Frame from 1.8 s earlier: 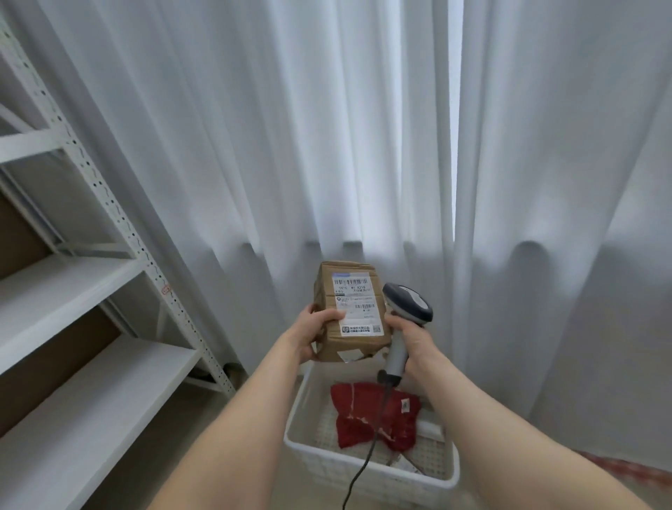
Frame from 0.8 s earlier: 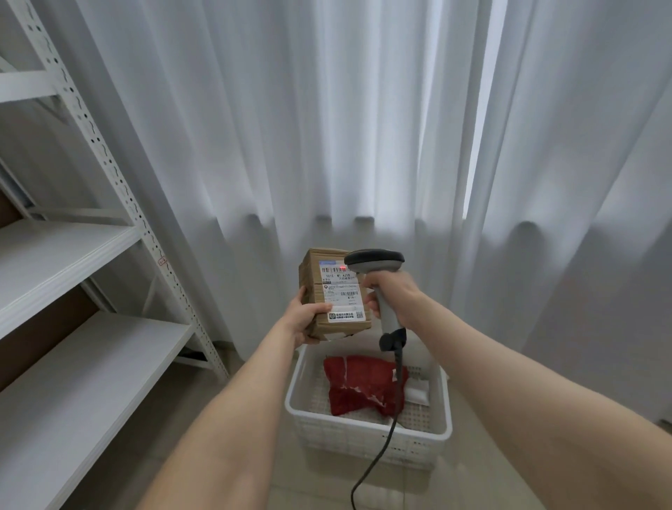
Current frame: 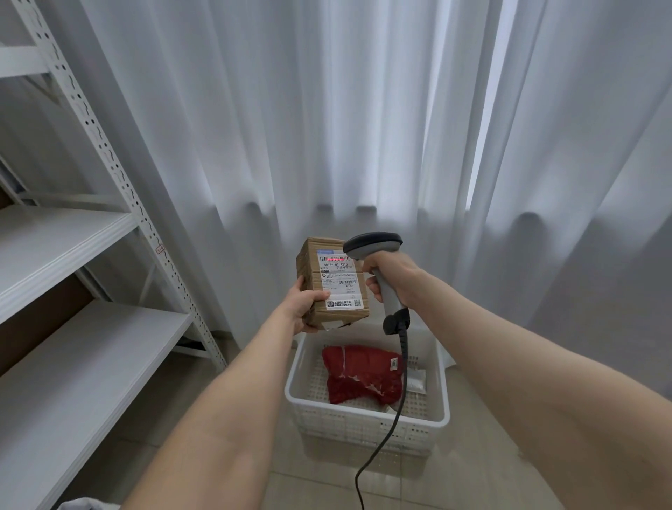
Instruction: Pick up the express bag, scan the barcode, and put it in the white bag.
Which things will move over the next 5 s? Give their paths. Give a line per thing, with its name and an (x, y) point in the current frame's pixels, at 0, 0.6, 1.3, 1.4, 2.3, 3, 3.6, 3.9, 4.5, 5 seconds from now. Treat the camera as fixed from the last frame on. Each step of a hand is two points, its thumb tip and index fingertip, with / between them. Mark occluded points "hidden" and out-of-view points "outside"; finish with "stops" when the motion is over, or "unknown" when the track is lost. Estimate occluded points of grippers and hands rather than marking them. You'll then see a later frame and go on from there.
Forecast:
brown cardboard box with shipping label: (332, 283) (334, 283) (334, 281) (333, 281) (301, 305) outside outside outside outside outside
gray corded barcode scanner: (382, 270) (386, 268) (392, 274) (390, 272) (352, 305) (185, 485) outside outside outside outside
large white woven sack: (89, 505) (89, 505) (89, 505) (89, 505) (89, 505) (89, 505) (89, 505) (89, 505) outside outside
left hand: (332, 297)/(318, 277) (333, 299)/(321, 280) (331, 291)/(319, 278) (330, 292)/(316, 277) (293, 307)/(290, 316) outside outside outside outside outside
right hand: (365, 272)/(362, 270) (368, 270)/(365, 269) (373, 274)/(372, 274) (372, 272)/(370, 273) (331, 303)/(337, 305) outside/(164, 496) outside outside outside outside

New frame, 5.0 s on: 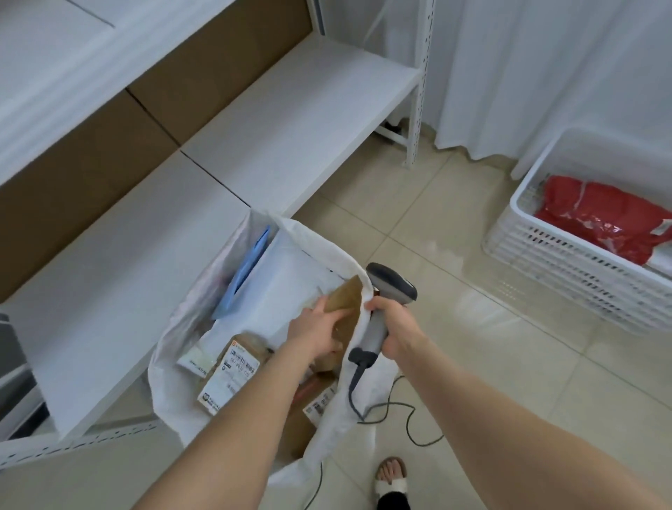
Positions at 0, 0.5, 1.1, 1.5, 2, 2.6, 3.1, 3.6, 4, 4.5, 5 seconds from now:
brown cardboard box with shipping label: (341, 315) (389, 328) (410, 306) stops
gray corded barcode scanner: (381, 307) (434, 318) (436, 367) (414, 363) (393, 346) (385, 348) (367, 370) (355, 354) (357, 366) (377, 291) (316, 275)
large white woven sack: (271, 345) (305, 352) (332, 407) (278, 439) (218, 399) hidden hidden hidden hidden (140, 462) (216, 250)
left hand: (339, 341)/(353, 307) (388, 334)/(390, 289) (283, 350)/(264, 336) (250, 427)/(258, 416) (294, 374)/(307, 384) (241, 413)/(250, 410) (259, 397)/(264, 409) (232, 364)/(242, 371) (251, 416)/(248, 414) (262, 333)/(222, 326) (255, 259)/(255, 270)
right hand: (362, 308)/(366, 303) (415, 313)/(425, 311) (415, 368)/(417, 371) (392, 360)/(400, 360) (359, 349)/(374, 347) (354, 362)/(366, 349) (343, 387)/(359, 375) (331, 376)/(335, 360) (336, 389)/(341, 372) (356, 304)/(368, 297) (302, 281)/(306, 282)

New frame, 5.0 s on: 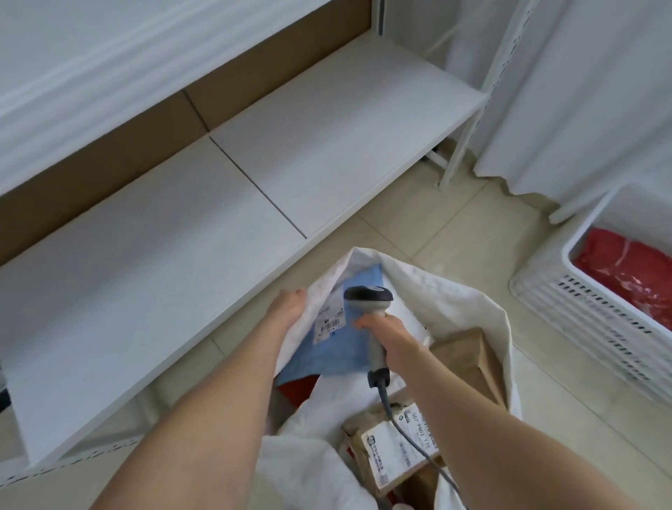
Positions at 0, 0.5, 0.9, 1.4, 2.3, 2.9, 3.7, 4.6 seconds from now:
gray corded barcode scanner: (372, 322) (360, 325) (454, 310) (554, 355) (526, 304) (558, 409) (508, 483) (504, 458)
large white woven sack: (386, 389) (378, 373) (402, 388) (402, 369) (451, 411) (431, 476) (415, 463) (409, 503)
left hand: (298, 287)/(292, 298) (297, 273)/(299, 269) (353, 265)/(334, 243) (510, 295)/(497, 297) (488, 262)/(492, 263) (398, 416)/(385, 382) (363, 502)/(358, 487) (314, 454)/(304, 406)
right hand: (356, 328)/(358, 328) (343, 328)/(346, 328) (433, 310)/(433, 310) (533, 356)/(537, 354) (499, 311)/(510, 312) (531, 416)/(541, 394) (478, 494)/(487, 479) (482, 476)/(484, 465)

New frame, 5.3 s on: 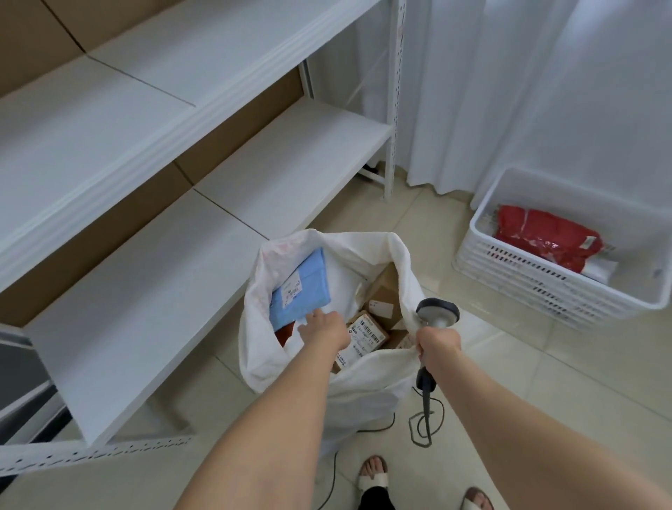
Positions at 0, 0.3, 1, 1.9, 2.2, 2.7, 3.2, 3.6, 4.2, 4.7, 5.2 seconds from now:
gray corded barcode scanner: (434, 333) (450, 321) outside outside outside (626, 230) (626, 241) outside outside outside outside
red plastic express bag: (546, 237) (546, 237) (546, 237) (546, 237) (546, 237) (547, 239) (539, 248) (582, 205) (667, 155) outside outside
large white woven sack: (331, 331) (347, 334) (433, 352) hidden hidden hidden hidden hidden hidden hidden hidden
left hand: (335, 334)/(330, 325) (369, 321)/(361, 316) (629, 194)/(597, 176) outside/(667, 142) (641, 173)/(630, 168) (575, 224)/(575, 208) (563, 226)/(561, 229) (608, 179)/(608, 183) outside outside outside
right hand: (417, 342)/(422, 338) (438, 339)/(441, 333) outside outside outside (614, 226)/(618, 226) (615, 237)/(618, 236) outside outside outside outside

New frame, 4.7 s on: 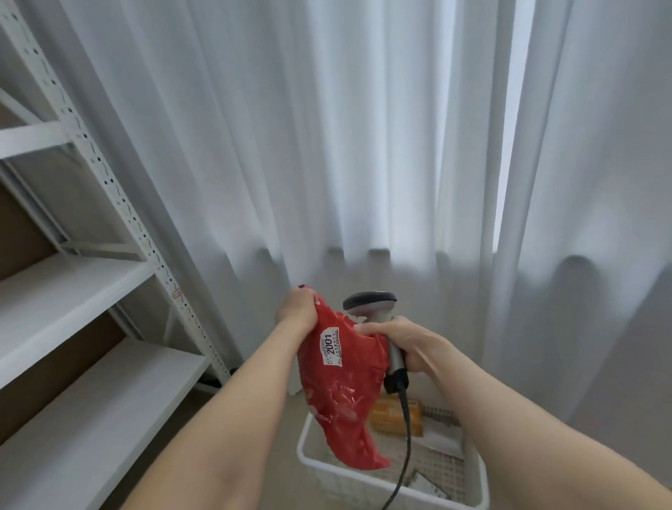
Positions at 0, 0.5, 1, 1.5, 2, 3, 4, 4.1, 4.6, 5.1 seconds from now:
gray corded barcode scanner: (380, 326) (356, 309) (386, 296) (357, 290) (357, 301) (378, 308) (345, 331) (344, 331) (330, 332) (317, 332)
red plastic express bag: (342, 379) (307, 380) (315, 354) (290, 329) (290, 293) (291, 316) (262, 328) (260, 330) (248, 332) (234, 333)
left hand: (308, 300)/(317, 303) (328, 304)/(324, 302) (291, 291)/(304, 285) (275, 242)/(281, 246) (303, 306)/(250, 313) (276, 305)/(269, 310) (244, 321)/(234, 333) (242, 322)/(232, 333) (232, 325)/(223, 337) (221, 326)/(214, 338)
right hand: (350, 334)/(356, 333) (334, 319)/(334, 309) (361, 296)/(373, 289) (330, 301)/(335, 296) (332, 299)/(330, 298) (356, 311)/(361, 304) (326, 331)/(326, 332) (326, 330)/(326, 332) (311, 333)/(313, 335) (299, 334)/(299, 334)

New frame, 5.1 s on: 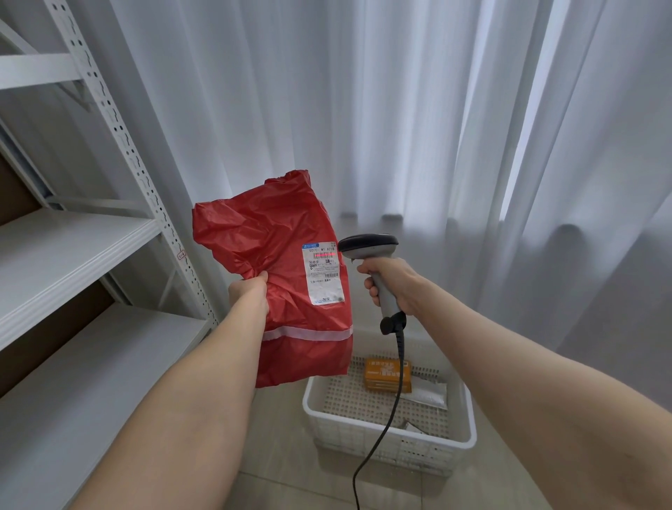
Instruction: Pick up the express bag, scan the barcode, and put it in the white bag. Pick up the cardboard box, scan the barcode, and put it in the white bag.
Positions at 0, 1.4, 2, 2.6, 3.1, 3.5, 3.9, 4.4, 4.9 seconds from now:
gray corded barcode scanner: (376, 271) outside outside outside outside outside outside (406, 400) (432, 346)
red plastic express bag: (286, 277) outside outside outside outside outside outside outside hidden
left hand: (267, 272)/(257, 285) outside outside outside outside outside outside/(175, 498) (346, 387)/(340, 372) (378, 341)/(376, 337)
right hand: (360, 273)/(358, 274) outside outside outside outside outside outside (385, 390)/(386, 397) (420, 338)/(420, 344)

